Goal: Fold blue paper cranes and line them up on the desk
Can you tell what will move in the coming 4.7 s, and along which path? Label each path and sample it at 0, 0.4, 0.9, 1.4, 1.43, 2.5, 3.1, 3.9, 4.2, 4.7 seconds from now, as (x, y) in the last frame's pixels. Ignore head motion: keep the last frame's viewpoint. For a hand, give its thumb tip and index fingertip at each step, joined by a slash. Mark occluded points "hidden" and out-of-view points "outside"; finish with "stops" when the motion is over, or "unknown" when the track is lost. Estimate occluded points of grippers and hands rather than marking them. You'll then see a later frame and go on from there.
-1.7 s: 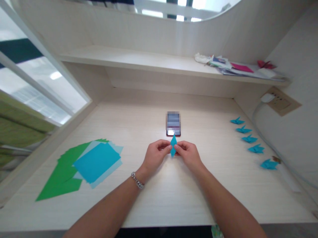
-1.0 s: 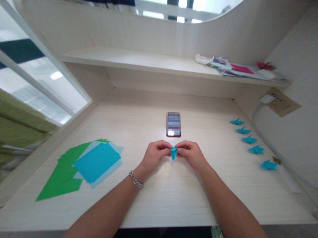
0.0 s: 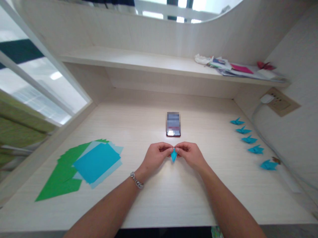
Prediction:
blue paper crane: (174, 155) (174, 155) (172, 157) (172, 147) (172, 147) (171, 148) (170, 150) (172, 143) stops
left hand: (174, 149)/(175, 149) (175, 150)/(175, 150) (173, 151)/(171, 147) (176, 151)/(175, 150) (175, 150)/(175, 150) (174, 149)/(175, 152) (172, 148)/(171, 151) (173, 148)/(172, 145) stops

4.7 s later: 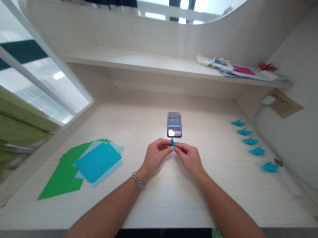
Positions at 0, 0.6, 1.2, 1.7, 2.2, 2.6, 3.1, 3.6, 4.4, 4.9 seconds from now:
blue paper crane: (173, 143) (174, 143) (174, 144) (173, 146) (174, 147) (175, 151) (176, 153) (173, 144) (173, 147) (174, 148)
left hand: (175, 149)/(172, 144) (174, 148)/(172, 145) (175, 149)/(173, 146) (173, 146)/(173, 147) (174, 147)/(171, 144) (174, 149)/(171, 146) (176, 151)/(175, 146) (175, 150)/(174, 145) (174, 146)/(176, 146) (175, 148)/(178, 147)

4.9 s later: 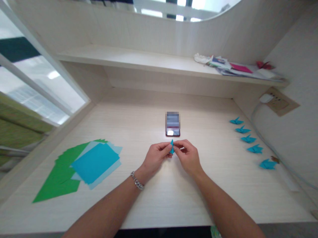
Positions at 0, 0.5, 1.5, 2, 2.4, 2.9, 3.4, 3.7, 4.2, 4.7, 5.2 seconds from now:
left hand: (174, 147)/(177, 146) (174, 148)/(177, 150) (175, 153)/(176, 153) (174, 150)/(174, 148) (173, 148)/(173, 146) (173, 147)/(172, 146) (172, 147)/(172, 145) (173, 147)/(172, 146) (173, 146)/(172, 149) (174, 148)/(172, 143) (174, 149)/(170, 146)
right hand: (175, 147)/(173, 145) (175, 148)/(173, 143) (176, 151)/(177, 151) (177, 149)/(174, 150) (176, 149)/(172, 148) (175, 148)/(172, 147) (174, 147)/(174, 148) (174, 148)/(174, 149) (173, 146)/(173, 147) (176, 145)/(174, 148) (177, 144)/(177, 146)

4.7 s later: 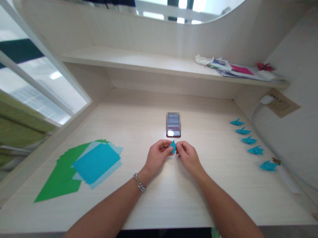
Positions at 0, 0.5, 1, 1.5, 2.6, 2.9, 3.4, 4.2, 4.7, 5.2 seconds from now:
left hand: (174, 149)/(173, 144) (175, 150)/(171, 146) (175, 149)/(175, 149) (173, 146)/(172, 148) (174, 148)/(173, 149) (172, 147)/(172, 152) (174, 147)/(172, 156) (174, 146)/(172, 152) stops

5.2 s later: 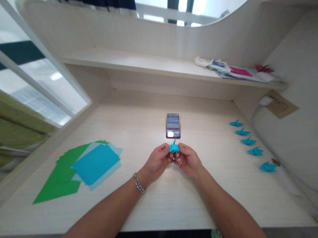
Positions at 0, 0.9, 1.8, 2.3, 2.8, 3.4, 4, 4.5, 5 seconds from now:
blue paper crane: (174, 148) (175, 146) (176, 147) (177, 146) (174, 141) (176, 140) (206, 127) (222, 125) (222, 123)
left hand: (170, 146)/(172, 153) (169, 145)/(170, 150) (166, 143)/(167, 153) (162, 141)/(162, 152) (167, 142)/(167, 147) (169, 143)/(170, 149) (176, 150)/(174, 158) (187, 165)/(184, 171) (188, 166)/(184, 173)
right hand: (178, 146)/(178, 151) (185, 138)/(183, 151) (180, 142)/(180, 148) (181, 142)/(181, 147) (191, 136)/(187, 146) (178, 146)/(177, 146) (210, 132)/(208, 132) (225, 127)/(223, 128) (226, 125)/(224, 125)

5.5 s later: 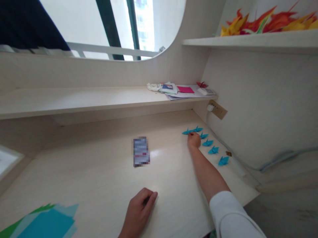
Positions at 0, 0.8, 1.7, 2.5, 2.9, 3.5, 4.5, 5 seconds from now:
blue square paper sheet: (45, 228) (45, 228) (45, 228) outside outside (133, 206) (146, 198) (146, 201)
left hand: (156, 195)/(155, 203) (156, 195)/(156, 203) (156, 194)/(156, 199) outside outside (121, 215)/(122, 203) (135, 199)/(134, 192) (140, 194)/(141, 187)
right hand: (191, 134)/(190, 134) (191, 135)/(190, 134) (177, 158)/(175, 158) (166, 178)/(167, 177) (167, 178)/(168, 177) (145, 195)/(146, 194) (159, 196)/(156, 192) (156, 202)/(155, 193)

